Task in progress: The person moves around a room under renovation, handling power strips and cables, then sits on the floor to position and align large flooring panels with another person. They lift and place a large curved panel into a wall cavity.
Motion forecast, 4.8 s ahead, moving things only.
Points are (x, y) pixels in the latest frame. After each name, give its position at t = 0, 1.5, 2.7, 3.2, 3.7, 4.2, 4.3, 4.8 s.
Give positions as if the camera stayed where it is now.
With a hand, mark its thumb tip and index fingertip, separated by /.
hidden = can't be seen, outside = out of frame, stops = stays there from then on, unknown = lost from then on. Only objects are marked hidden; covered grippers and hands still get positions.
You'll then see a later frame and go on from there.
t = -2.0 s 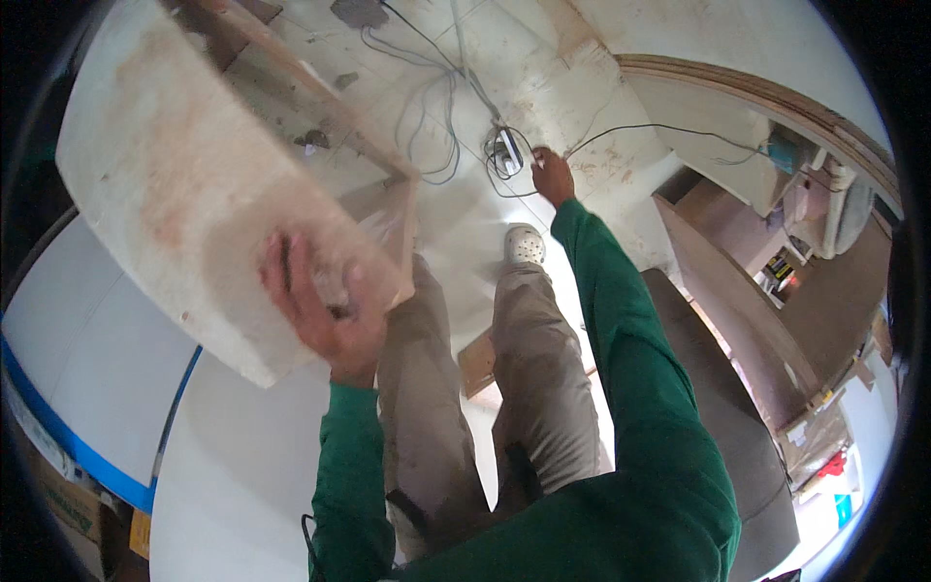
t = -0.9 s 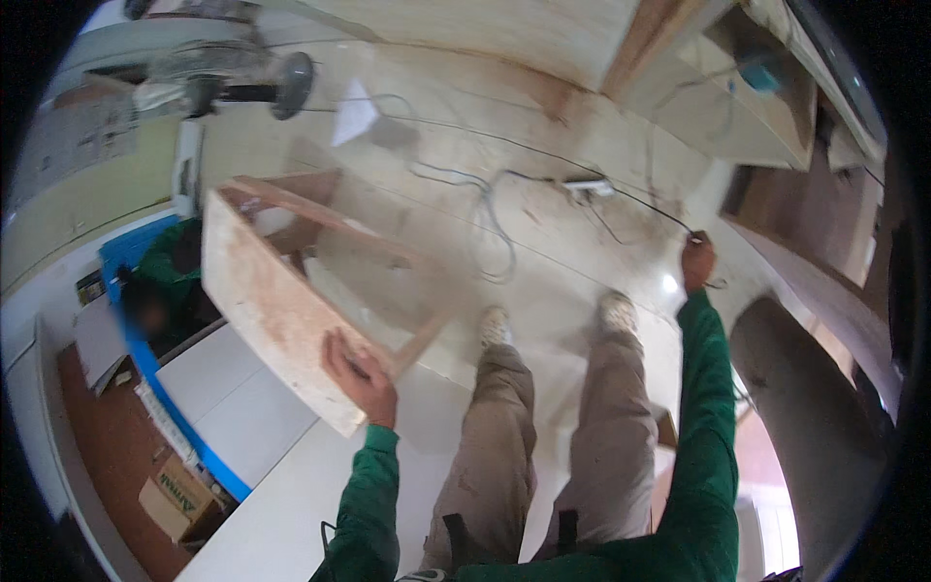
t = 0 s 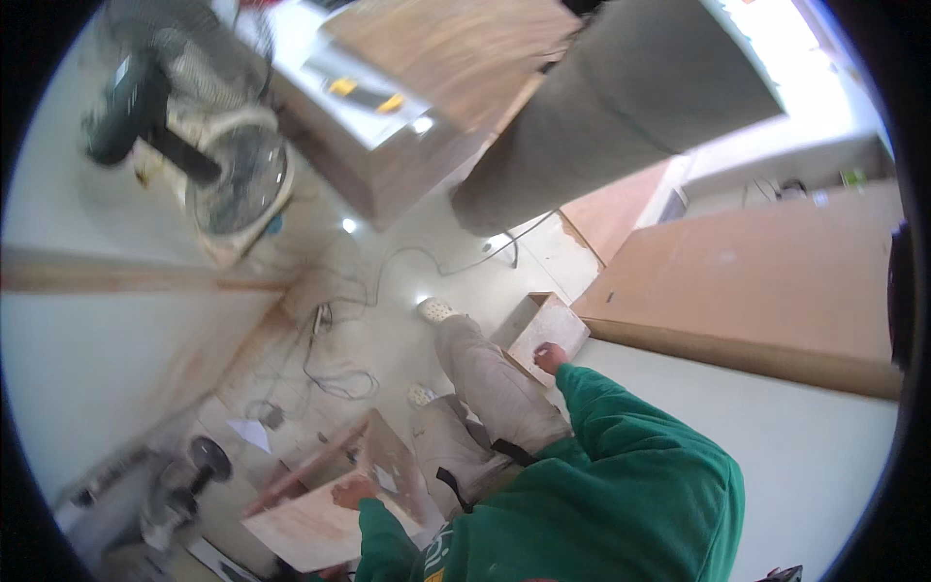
pinkish plywood sheet: (614, 211) (614, 211) (614, 211) (618, 162) (626, 154) (643, 134) stops
left hand: (345, 481)/(338, 483) (540, 249)/(539, 246) (525, 193)/(518, 197) (523, 190)/(512, 191) (554, 156)/(548, 155) (576, 154)/(575, 154) (577, 153)/(576, 154) (574, 137)/(566, 142)
right hand: (531, 358)/(533, 355) (630, 321)/(623, 317) (582, 265)/(577, 266) (576, 264)/(570, 271) (607, 223)/(613, 226) (627, 204)/(622, 208) (631, 200)/(626, 204) (617, 196)/(611, 197)

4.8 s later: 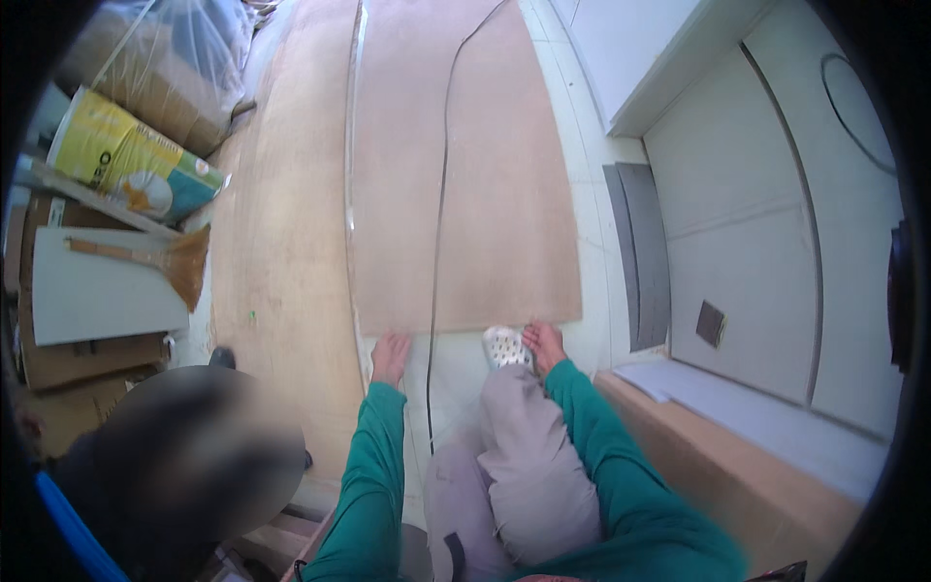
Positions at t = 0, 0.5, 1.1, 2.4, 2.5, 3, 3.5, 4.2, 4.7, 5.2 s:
pinkish plywood sheet: (463, 163) (468, 133) (448, 55) stops
pale yellowish plywood sheet: (284, 218) (284, 218) (284, 218) (284, 218) (294, 281) (300, 288) (288, 274) (307, 284) (315, 273) (317, 255)
left hand: (389, 328)/(394, 329) (379, 312)/(382, 320) (397, 191)/(394, 185) (355, 458)/(362, 461) (355, 469)/(363, 473) (338, 489)/(344, 482) (340, 500)/(347, 492) (372, 493)/(380, 486) (377, 509)/(386, 504) (379, 500)/(386, 492)
right hand: (535, 317)/(530, 323) (542, 299)/(539, 313) (548, 171)/(549, 170) (497, 175)/(490, 170) (479, 165)/(473, 159) (428, 206)/(437, 197) (331, 248)/(339, 250) (345, 238)/(349, 232) (359, 259)/(367, 255) (364, 225)/(368, 223)

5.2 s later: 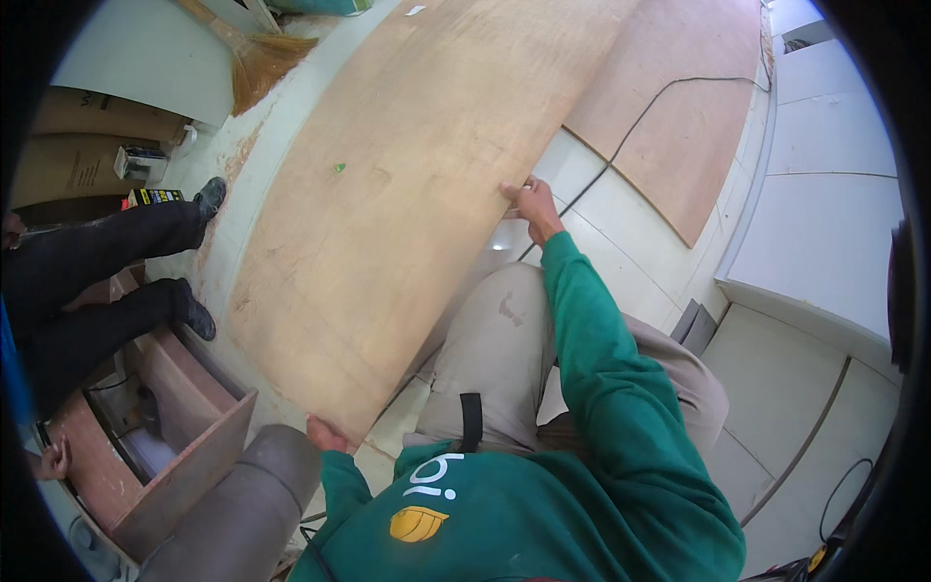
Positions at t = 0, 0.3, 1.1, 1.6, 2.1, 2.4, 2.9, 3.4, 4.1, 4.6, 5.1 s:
pale yellowish plywood sheet: (422, 160) (450, 130) (531, 43) (542, 73) (581, 46) (569, 22) outside outside (654, 1) stops
left hand: (309, 413)/(317, 407) (326, 381)/(335, 372) (433, 222)/(424, 223) (464, 197)/(441, 196) (460, 160)/(428, 158) (469, 110)/(447, 106) (453, 63)/(435, 62) (457, 53)/(435, 48) (466, 82)/(453, 91) (535, 123)/(524, 115) (558, 138)/(547, 126)
right hand: (503, 184)/(503, 180) (540, 132)/(543, 130) (572, 141)/(578, 145) (587, 121)/(590, 123) (598, 104)/(599, 106) (605, 74)/(605, 76) (609, 95)/(617, 83) (610, 96)/(617, 83) (614, 103)/(623, 89) (686, 242)/(696, 254) (701, 249)/(712, 257)

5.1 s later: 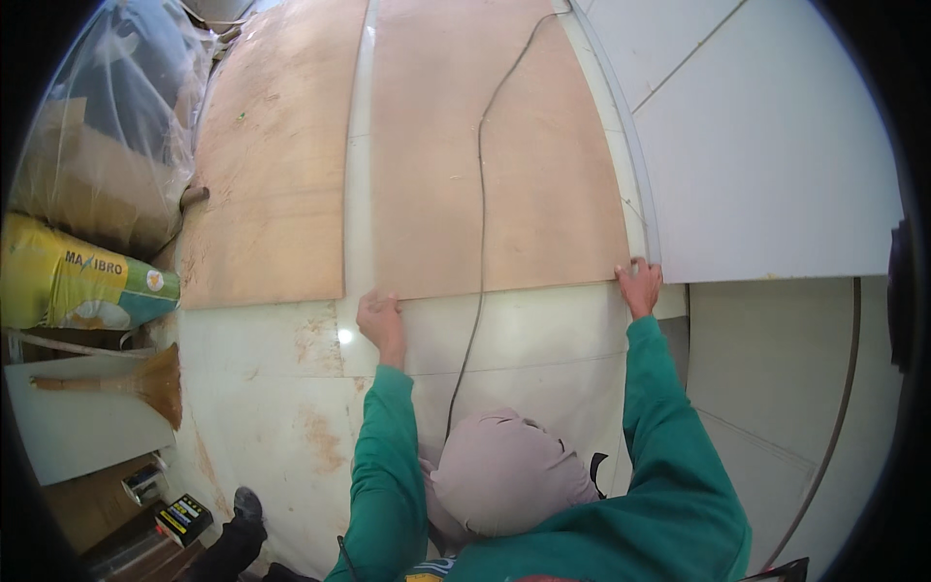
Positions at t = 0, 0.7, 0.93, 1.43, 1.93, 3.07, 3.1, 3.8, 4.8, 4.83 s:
black power cable: (483, 218) (483, 218) (483, 218) (483, 218) (614, 250) (652, 233) stops
pinkish plywood sheet: (487, 145) (493, 155) (489, 160) (492, 147) (516, 171) stops
pale yellowish plywood sheet: (276, 160) (276, 160) (276, 160) (276, 160) (276, 160) (248, 216) (255, 211) (247, 236) (254, 199) (250, 205)
left hand: (395, 297)/(379, 289) (408, 335)/(382, 303) (412, 328)/(385, 298) (414, 299)/(387, 270) (321, 308)/(319, 303) (343, 301)/(339, 299) (343, 294)/(341, 293) (370, 283)/(371, 293) (367, 276)/(352, 281) (363, 281)/(345, 287)
right hand: (622, 265)/(640, 259) (622, 286)/(640, 282) (625, 280)/(643, 276) (603, 244)/(623, 236) (609, 255)/(615, 254) (489, 264)/(489, 254) (491, 261)/(491, 252) (477, 261)/(484, 250) (388, 190)/(388, 200) (383, 196)/(386, 205)

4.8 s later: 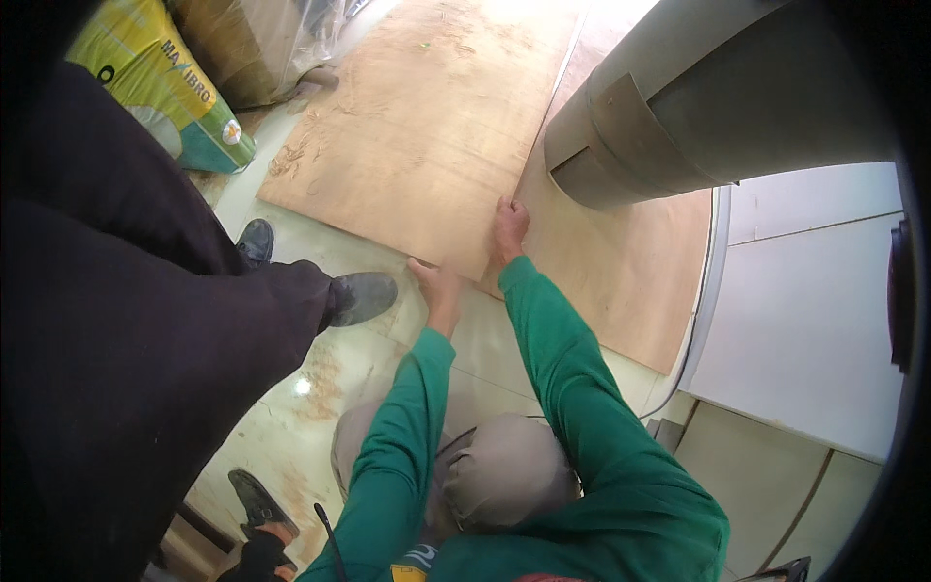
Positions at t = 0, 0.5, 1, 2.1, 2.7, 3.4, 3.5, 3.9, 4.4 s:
pale yellowish plywood sheet: (429, 131) (416, 143) (413, 131) (403, 164) hidden hidden hidden hidden hidden
left hand: (444, 259)/(420, 254) (436, 277)/(403, 265) (438, 273)/(410, 268) (433, 282)/(420, 286) (359, 487)/(353, 486) outside outside outside outside
right hand: (507, 196)/(501, 205) (496, 215)/(491, 226) (496, 224)/(502, 218) (515, 243)/(520, 242) (548, 508)/(539, 502) (621, 581)/(609, 556) outside/(636, 571) (696, 550)/(704, 493) (671, 554)/(674, 480)

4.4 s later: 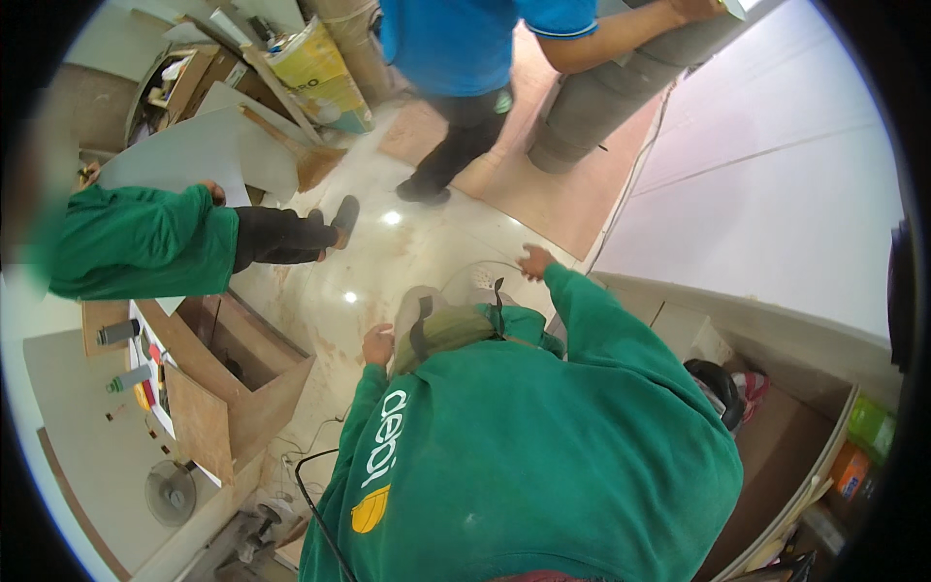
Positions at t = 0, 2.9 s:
left hand: (391, 333)/(390, 326) outside
right hand: (516, 260)/(524, 245) outside

